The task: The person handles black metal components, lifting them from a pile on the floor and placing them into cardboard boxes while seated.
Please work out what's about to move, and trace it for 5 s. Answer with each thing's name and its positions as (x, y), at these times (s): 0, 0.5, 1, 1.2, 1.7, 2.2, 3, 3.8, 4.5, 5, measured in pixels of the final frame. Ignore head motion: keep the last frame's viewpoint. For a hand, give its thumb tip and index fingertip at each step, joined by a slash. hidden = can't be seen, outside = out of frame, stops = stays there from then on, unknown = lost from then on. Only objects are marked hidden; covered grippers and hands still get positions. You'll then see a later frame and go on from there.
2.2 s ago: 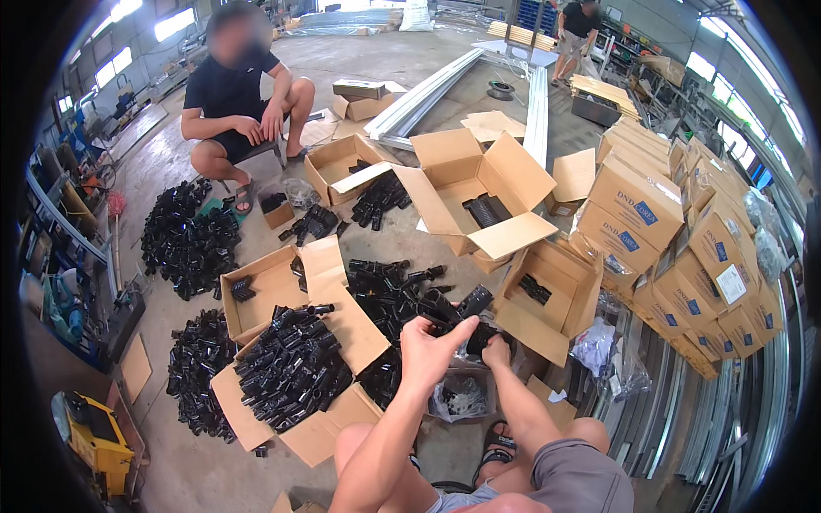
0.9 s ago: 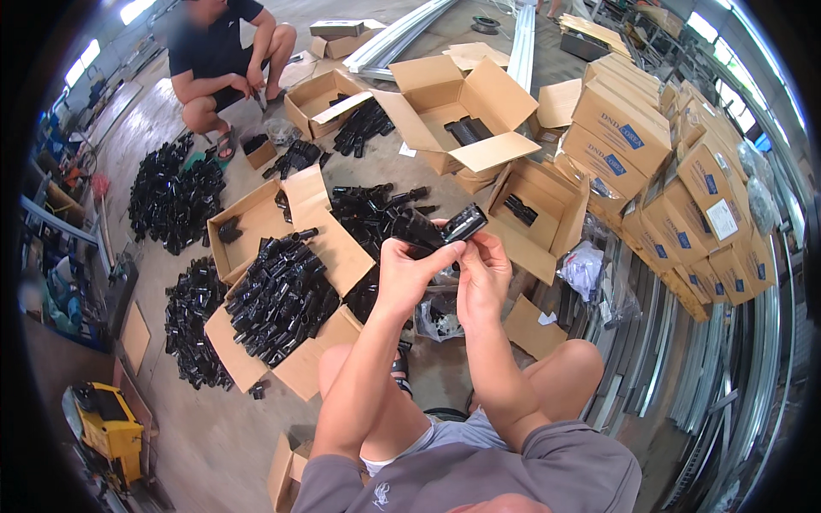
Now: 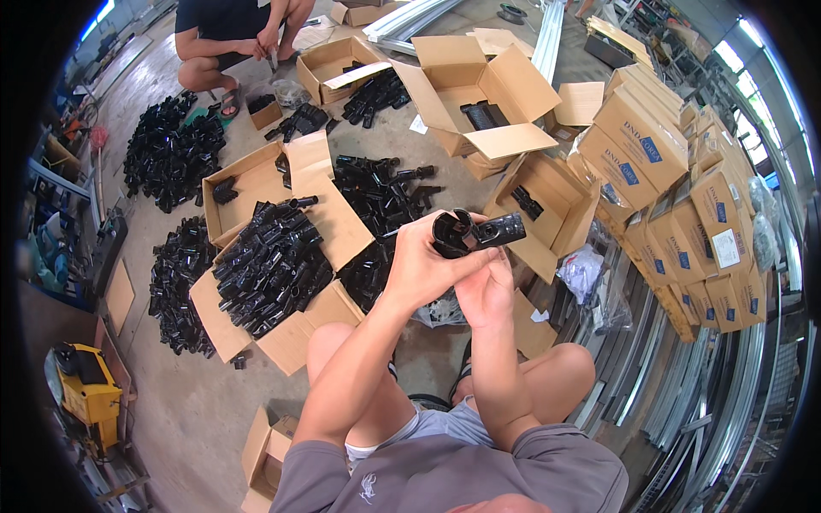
black metal pipe joint: (472, 233) (473, 235) (474, 241) (481, 244) (479, 243) (450, 199) (454, 194) (486, 218) (488, 223) (491, 228)
left hand: (491, 254)/(480, 225) (490, 255)/(481, 225) (470, 265)/(473, 224) (467, 265)/(482, 235) (474, 229)/(481, 225) (448, 206)/(446, 193) (452, 201)/(448, 187) (482, 233)/(475, 207) stops
right hand: (490, 245)/(478, 219) (490, 246)/(469, 224) (500, 228)/(487, 233) (504, 228)/(491, 233) (498, 221)/(484, 223) (429, 307)/(434, 302) (437, 284)/(436, 286) (501, 232)/(503, 222) (509, 235)/(506, 226) (509, 234)/(511, 229)

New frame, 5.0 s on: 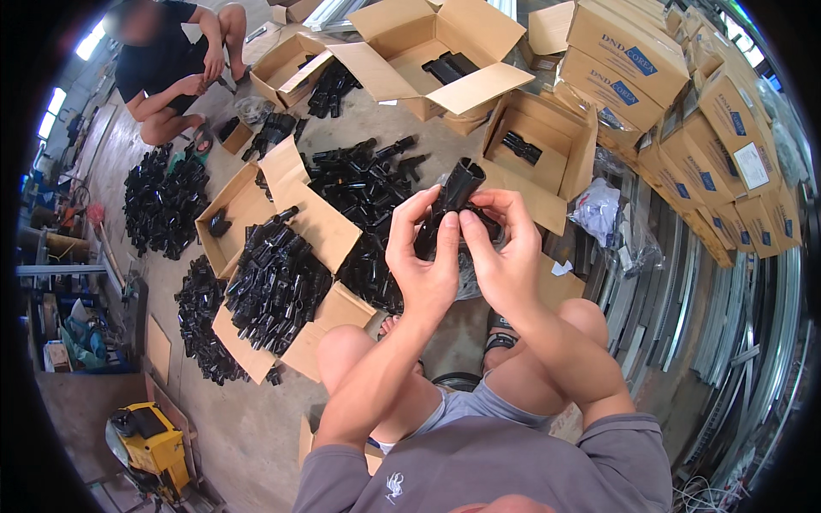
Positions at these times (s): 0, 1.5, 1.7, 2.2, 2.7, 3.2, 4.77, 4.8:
black metal pipe joint: (450, 205) (464, 196) (470, 208) (467, 207) (401, 182) (386, 169) (413, 215) (413, 215)
left hand: (447, 217)/(430, 191) (451, 212)/(445, 177) (463, 241)/(466, 208) (468, 244)/(474, 231) (414, 215)/(421, 208) (403, 201)/(409, 193) (425, 223)/(405, 199) (425, 224)/(403, 198)
right hand: (471, 208)/(475, 200) (483, 207)/(481, 192) (497, 213)/(490, 196) (495, 214)/(492, 190) (486, 190)/(484, 199) (482, 213)/(483, 208) (423, 210)/(408, 208) (423, 211)/(408, 209)

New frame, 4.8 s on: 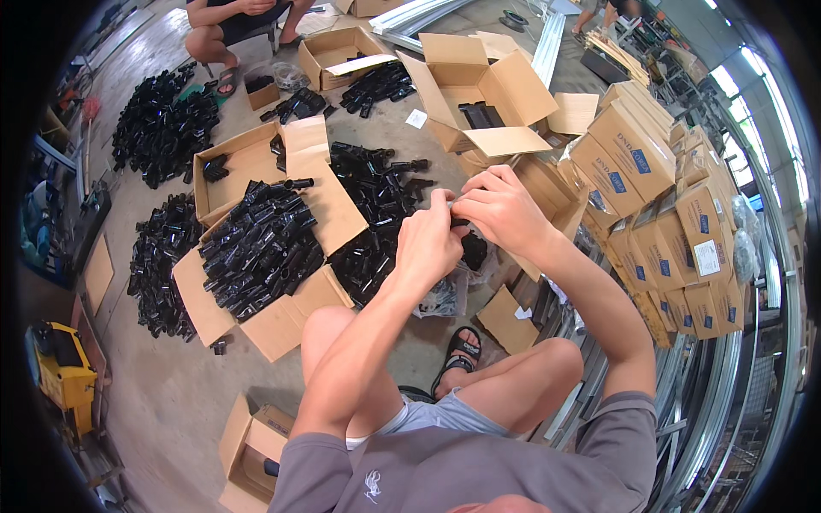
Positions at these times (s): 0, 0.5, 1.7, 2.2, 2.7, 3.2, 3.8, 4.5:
black metal pipe joint: (458, 218) (461, 219) (486, 189) (467, 174) (477, 172) (476, 177) stops
left hand: (460, 230)/(450, 202) (460, 232)/(449, 203) (470, 205)/(479, 207) (453, 196)/(459, 197) (465, 195)/(467, 195) (466, 198)/(466, 199) (466, 197)/(465, 197) (462, 196)/(460, 196)
right hand: (472, 216)/(462, 210) (473, 219)/(469, 214) (479, 246)/(477, 248) (410, 301)/(411, 299) (414, 296)/(416, 295) (413, 292)/(416, 293) (409, 290)/(412, 292) (402, 281)/(406, 286)

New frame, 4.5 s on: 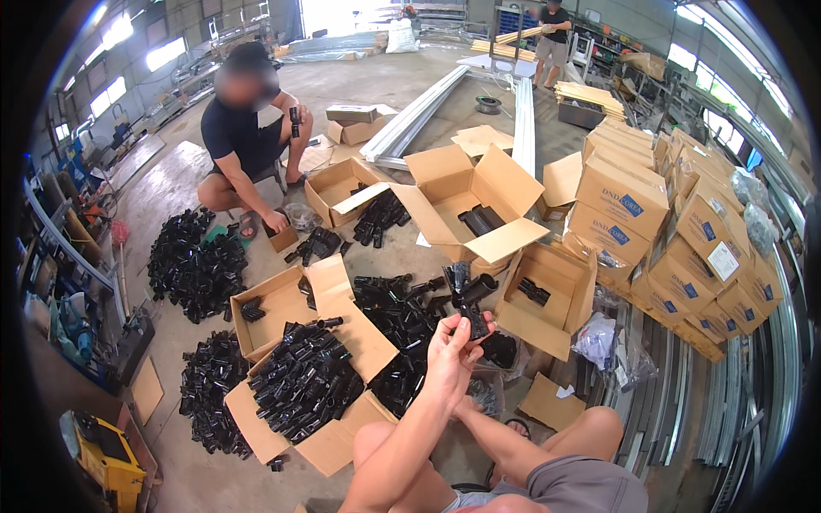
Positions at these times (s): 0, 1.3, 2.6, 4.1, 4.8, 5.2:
black metal pipe joint: (467, 298) (481, 311) (478, 313) (488, 314) (429, 292) hidden
left hand: (462, 317)/(462, 316) (485, 337)/(469, 333) (482, 338)/(464, 334) (490, 341)/(476, 336) (445, 308)/(427, 307) (486, 342)/(503, 347)
right hand: (444, 391)/(448, 394) (497, 331)/(498, 319) (490, 332)/(494, 323) (500, 334)/(500, 324) (498, 332)/(494, 331) (498, 340)/(490, 338)

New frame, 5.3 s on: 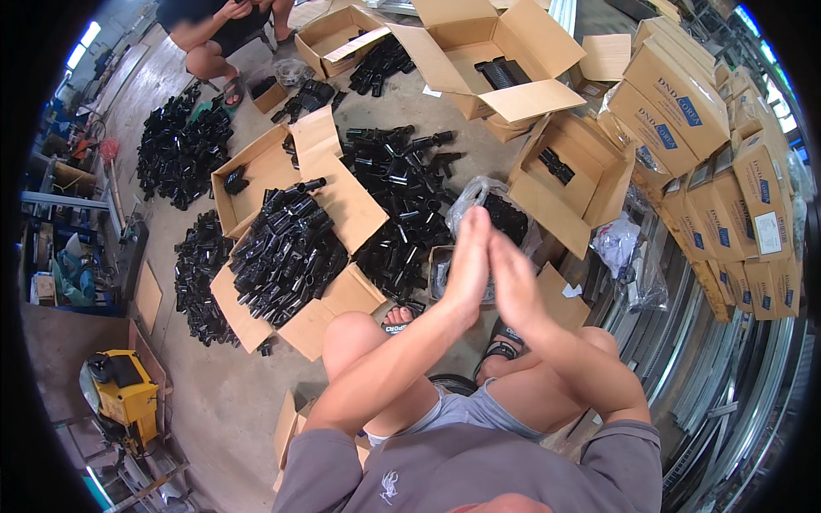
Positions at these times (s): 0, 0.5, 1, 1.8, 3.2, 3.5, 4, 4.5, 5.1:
black metal T-shaped pipe joint: hidden hidden (448, 164) (471, 143) (539, 247) (533, 254) (507, 220) (508, 228) (504, 229)
left hand: (479, 208)/(489, 213) (354, 184)/(398, 205) (451, 229)/(468, 233) (475, 227)/(480, 223) (513, 265)/(525, 261) (519, 273)/(538, 268) (508, 260)/(507, 238) (514, 272)/(511, 248) (513, 268)/(506, 249)
right hand: (495, 242)/(481, 225) (465, 230)/(466, 227) (440, 164)/(455, 170) (472, 137)/(470, 143) (546, 256)/(540, 222) (529, 267)/(524, 236) (530, 242)/(530, 204) (538, 245)/(530, 217) (532, 238)/(526, 209)

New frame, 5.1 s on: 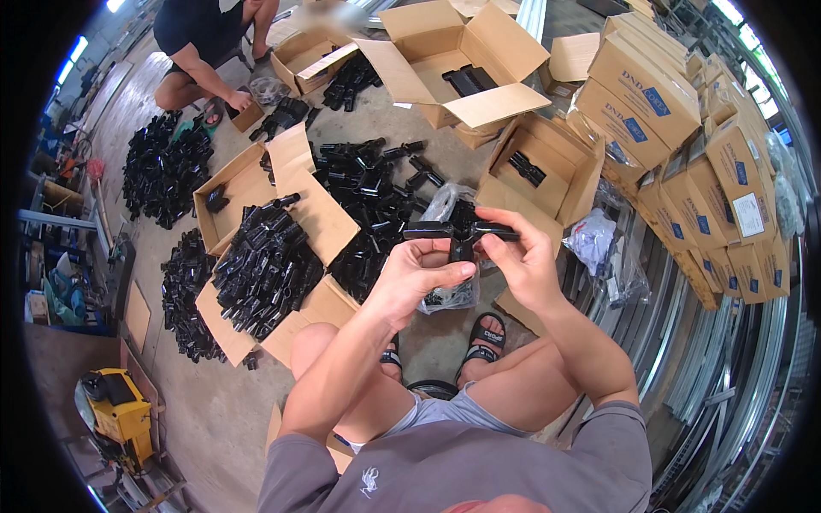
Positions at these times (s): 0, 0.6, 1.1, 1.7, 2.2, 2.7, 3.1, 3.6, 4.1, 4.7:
black metal T-shaped pipe joint: (462, 231) (413, 184) (438, 186) (441, 191) (445, 219) (454, 226) (454, 227) (454, 230) (443, 220) (393, 165)
left hand: (472, 268)/(467, 251) (417, 209)/(404, 195) (444, 210)/(425, 200) (430, 208)/(411, 187) (435, 240)/(432, 226) (439, 248)/(441, 237) (441, 251)/(441, 237) (443, 254)/(441, 241) (438, 232)/(421, 207) (387, 185)/(383, 174)
right hand: (489, 238)/(483, 209) (477, 233)/(480, 228) (490, 215)/(494, 209) (472, 210)/(478, 205) (460, 235)/(461, 228) (467, 236)/(469, 230) (468, 239)/(468, 230) (463, 244)/(462, 231) (500, 211)/(499, 198) (453, 289)/(453, 283)

